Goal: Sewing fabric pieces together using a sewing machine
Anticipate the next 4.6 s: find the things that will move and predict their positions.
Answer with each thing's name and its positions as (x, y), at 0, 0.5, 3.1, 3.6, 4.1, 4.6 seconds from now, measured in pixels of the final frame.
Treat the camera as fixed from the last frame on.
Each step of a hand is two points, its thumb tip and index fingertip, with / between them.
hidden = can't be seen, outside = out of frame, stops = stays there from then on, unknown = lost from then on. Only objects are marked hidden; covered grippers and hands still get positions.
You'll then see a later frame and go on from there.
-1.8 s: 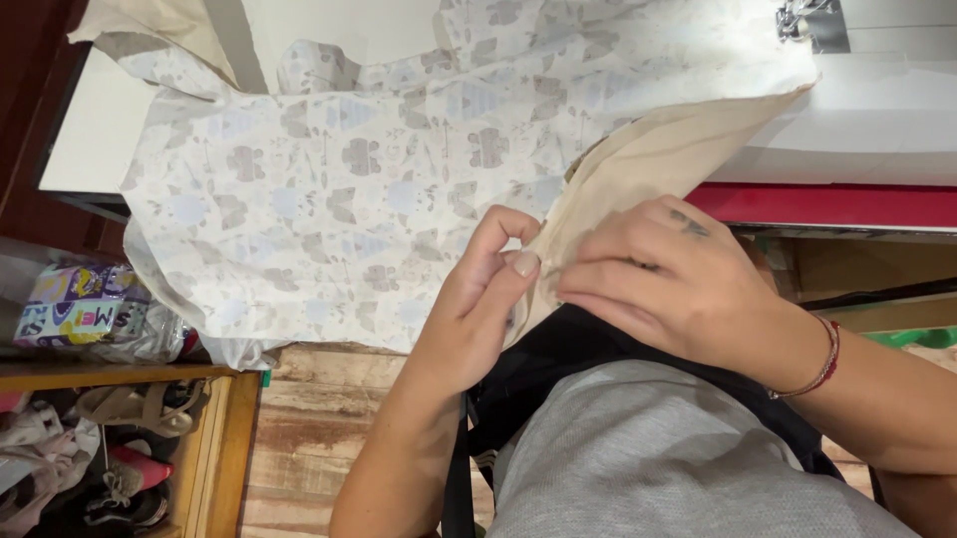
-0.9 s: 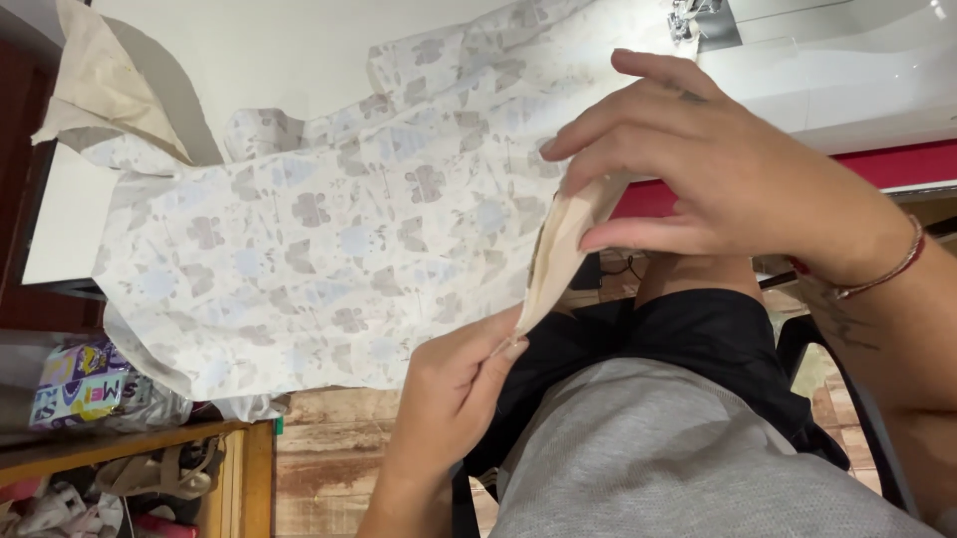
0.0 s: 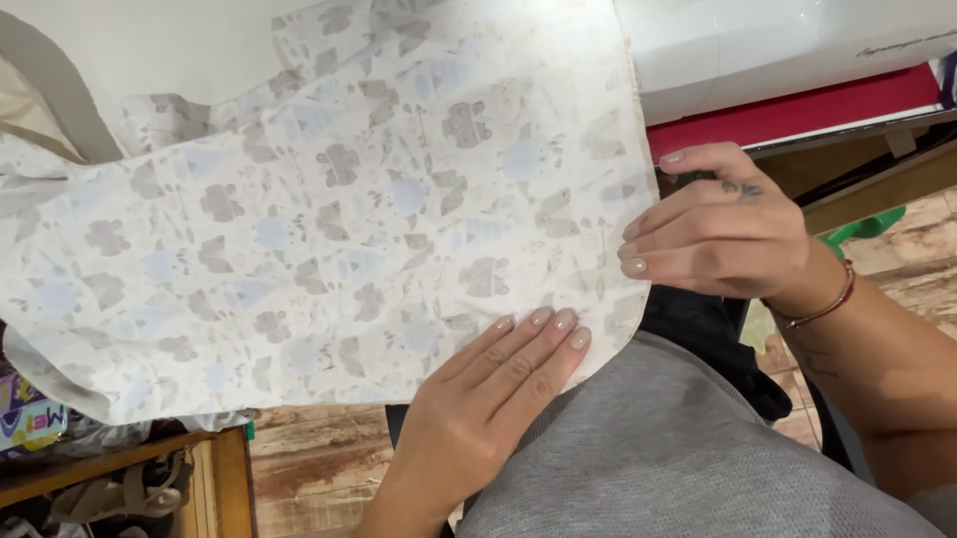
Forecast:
white patterned fabric with beige lining: (321, 232) (335, 218) (399, 174) (402, 171) (392, 185) (397, 173)
right hand: (633, 277)/(630, 275) (631, 248)/(616, 256) (622, 276)/(623, 270) (620, 267)/(622, 283) (613, 268)/(616, 265) (614, 257)/(620, 259)

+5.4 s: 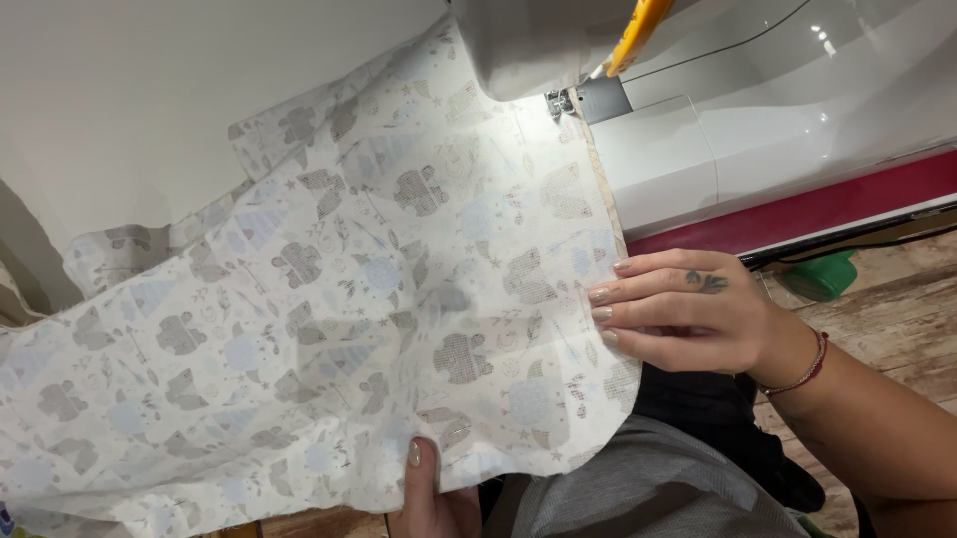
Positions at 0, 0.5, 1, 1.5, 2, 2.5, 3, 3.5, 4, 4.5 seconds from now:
white patterned fabric with beige lining: (344, 299) (343, 308) (331, 361) (326, 361) (325, 361) (323, 362) (318, 362) (319, 367) (320, 372) (320, 378)
left hand: (420, 441)/(386, 407) (419, 440)/(392, 409) (426, 464)/(438, 447) (417, 456)/(437, 437) (415, 450)/(442, 431) (404, 441)/(408, 411) (395, 431)/(395, 399) (393, 424)/(394, 384) (392, 416)/(393, 378) (389, 406)/(381, 368)
right hand: (605, 336)/(611, 341) (597, 324)/(604, 325) (562, 309)/(576, 315) (562, 309)/(570, 313) (565, 308)/(564, 306) (570, 301)/(571, 308) (578, 287)/(559, 300) (567, 287)/(559, 300) (564, 278)/(562, 297) (572, 300)/(557, 289)

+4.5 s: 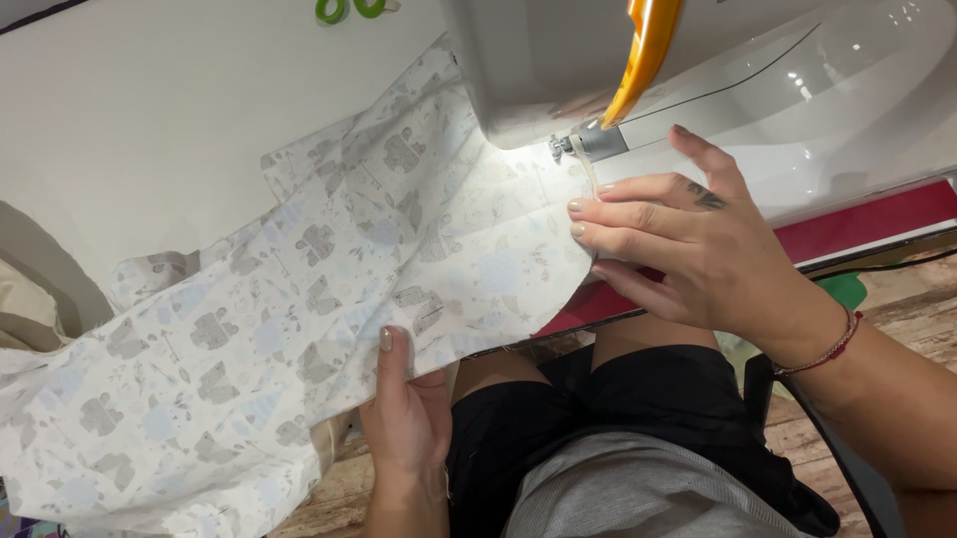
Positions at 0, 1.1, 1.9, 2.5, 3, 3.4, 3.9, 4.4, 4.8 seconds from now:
white patterned fabric with beige lining: (329, 287) (324, 281) (320, 287) (322, 288) (313, 300) (294, 316) (316, 348) (327, 334) (331, 335)
left hand: (391, 328)/(384, 298) (377, 304)/(408, 275) (403, 317)/(394, 282) (411, 319)/(395, 282) (401, 303)/(427, 273) (431, 336)/(446, 286) (481, 244)/(503, 217) (500, 241)/(491, 256) (493, 275)/(513, 281)
right hand: (589, 253)/(578, 238) (580, 280)/(572, 219) (592, 278)/(582, 194) (593, 265)/(589, 198) (548, 265)/(548, 225) (549, 202)/(543, 199) (555, 201)/(552, 191) (661, 173)/(638, 157) (581, 240)/(582, 196)

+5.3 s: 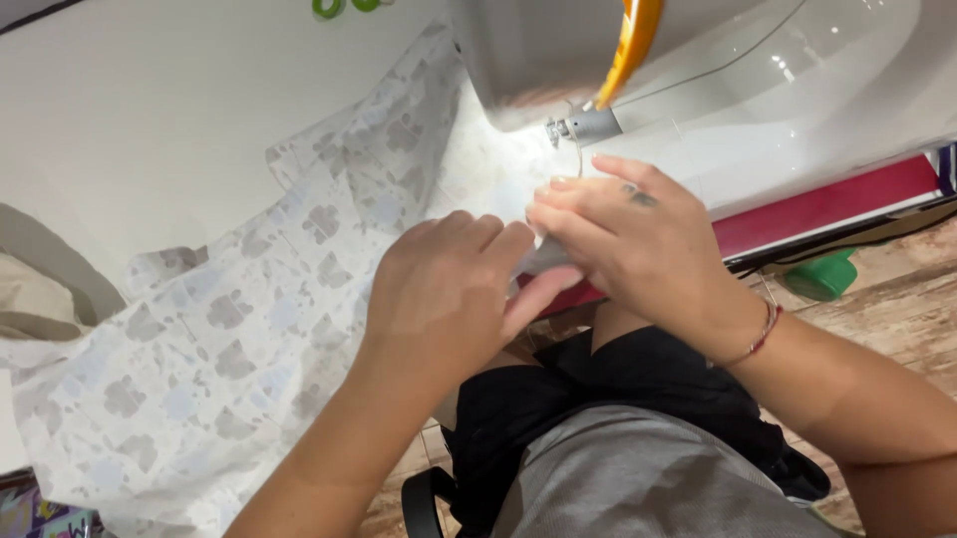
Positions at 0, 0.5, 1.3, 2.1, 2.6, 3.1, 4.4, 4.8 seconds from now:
white patterned fabric with beige lining: (314, 284) (328, 246) (333, 244) (336, 244) (337, 258) (334, 261) (337, 289) (354, 293)
left hand: (552, 252)/(507, 263) (527, 198)/(539, 151) (529, 196)/(539, 145) (530, 192)/(529, 152) (528, 185)/(522, 153) (532, 190)/(513, 139) (482, 196)/(498, 187) (506, 224)/(515, 215)
right hand: (563, 214)/(534, 211) (548, 252)/(535, 220) (547, 259)/(539, 211) (550, 260)/(544, 199) (564, 248)/(550, 193) (571, 228)/(552, 177) (592, 172)/(556, 151) (594, 167)/(563, 152)

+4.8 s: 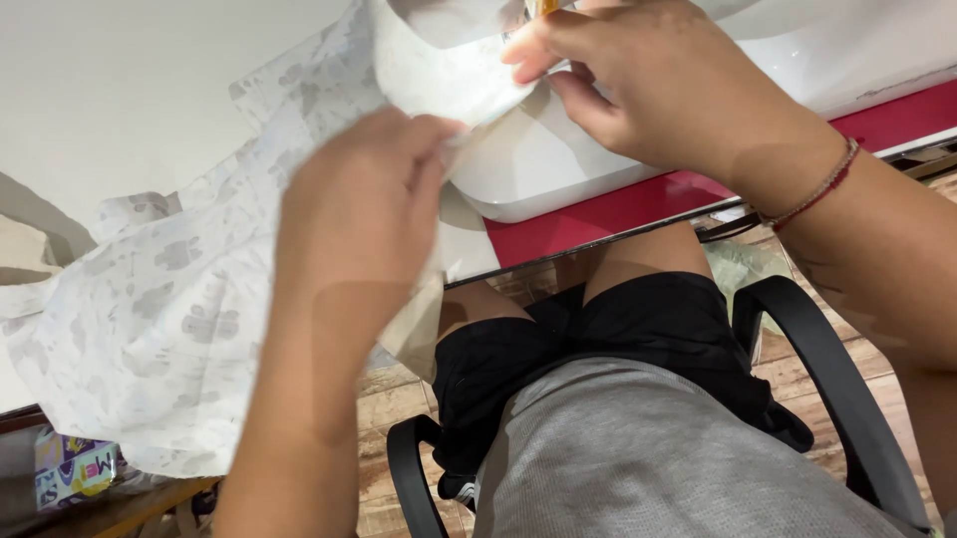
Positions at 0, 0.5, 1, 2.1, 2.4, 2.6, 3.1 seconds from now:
white patterned fabric with beige lining: (269, 232) (269, 229) (244, 193) (258, 175) (255, 178) (253, 180) (235, 180)
left hand: (441, 152)/(461, 145) (466, 235)/(489, 170) (470, 125)/(484, 87) (475, 114)/(479, 62) (476, 111)/(477, 58) (476, 106)/(475, 59) (450, 68)/(453, 56)
right hand: (560, 86)/(522, 68) (516, 178)/(504, 154) (502, 160)/(486, 155) (522, 142)/(488, 133) (525, 140)/(489, 131) (515, 131)/(485, 120) (518, 122)/(477, 86)

